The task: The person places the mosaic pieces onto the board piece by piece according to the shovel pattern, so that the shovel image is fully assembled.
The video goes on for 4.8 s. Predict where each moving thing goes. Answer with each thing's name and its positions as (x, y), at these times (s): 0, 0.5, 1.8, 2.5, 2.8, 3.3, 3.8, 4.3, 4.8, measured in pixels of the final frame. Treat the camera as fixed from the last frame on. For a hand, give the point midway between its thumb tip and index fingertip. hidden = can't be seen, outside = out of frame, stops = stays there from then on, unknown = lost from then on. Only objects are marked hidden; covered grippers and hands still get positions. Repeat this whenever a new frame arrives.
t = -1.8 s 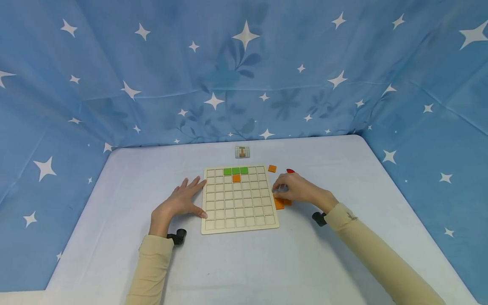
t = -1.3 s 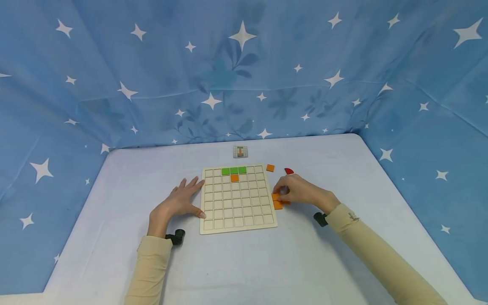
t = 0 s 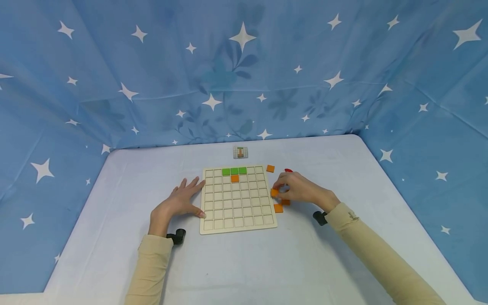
orange square tile: (274, 193) (269, 190) (249, 185) (240, 184) (237, 185) stops
right hand: (278, 195) (272, 192) (252, 186) (243, 186) (240, 187) (238, 187) (241, 188) (250, 187) (264, 188)

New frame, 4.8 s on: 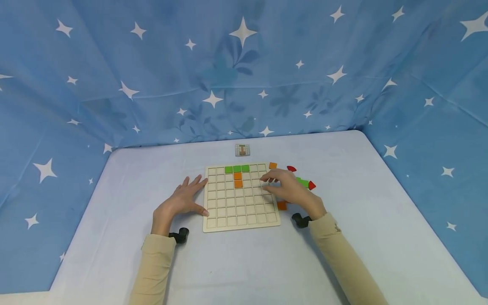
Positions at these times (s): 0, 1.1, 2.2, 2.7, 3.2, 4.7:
orange square tile: (288, 198) (288, 198) (289, 198) (289, 197) (286, 194) (269, 187)
right hand: (266, 185) (287, 192) (293, 200) (292, 199) (289, 192) (275, 187)

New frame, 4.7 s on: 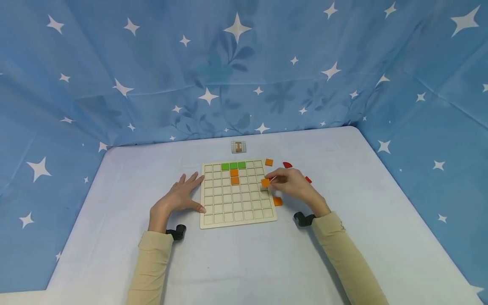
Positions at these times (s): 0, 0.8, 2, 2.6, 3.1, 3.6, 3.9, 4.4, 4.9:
orange square tile: (265, 183) (253, 183) (235, 188) stops
right hand: (271, 184) (259, 184) (238, 188) (240, 189) (251, 186) (265, 191) (272, 194) (279, 201) (281, 203)

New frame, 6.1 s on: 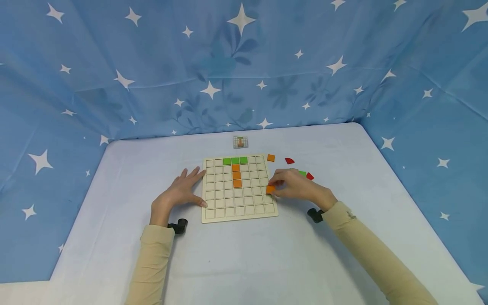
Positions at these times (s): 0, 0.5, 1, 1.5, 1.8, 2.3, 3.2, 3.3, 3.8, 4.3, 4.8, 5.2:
orange square tile: (271, 190) (260, 188) (251, 187) (244, 189) (240, 190) stops
right hand: (273, 192) (262, 190) (253, 190) (246, 191) (242, 192) (240, 194) (248, 188) (250, 186) (263, 170) (272, 158) stops

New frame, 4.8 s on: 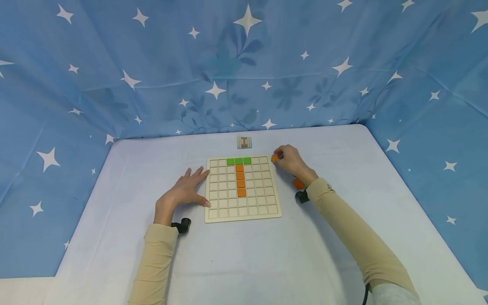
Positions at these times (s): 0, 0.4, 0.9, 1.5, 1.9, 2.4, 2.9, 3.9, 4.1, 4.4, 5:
orange square tile: (274, 158) (276, 159) (276, 162) (274, 169) (269, 175) (264, 182) (258, 188) (250, 191) stops
right hand: (278, 158) (278, 159) (280, 162) (276, 169) (272, 176) (266, 185) (259, 190) (252, 194) stops

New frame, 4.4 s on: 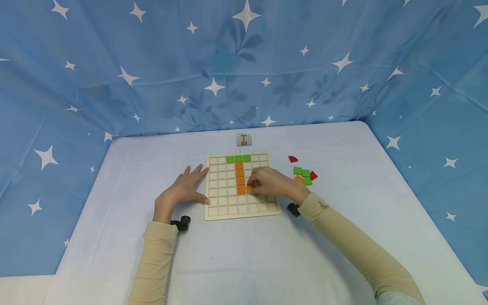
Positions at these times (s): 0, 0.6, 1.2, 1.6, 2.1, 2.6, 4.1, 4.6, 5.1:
orange square tile: (299, 179) (299, 179) (299, 179) (299, 179) (299, 179) (300, 182) (294, 181) (283, 180) (272, 180)
right hand: (252, 191) (255, 190) (269, 186) (282, 184) (296, 183) (302, 182) (297, 182) (288, 180) (277, 180)

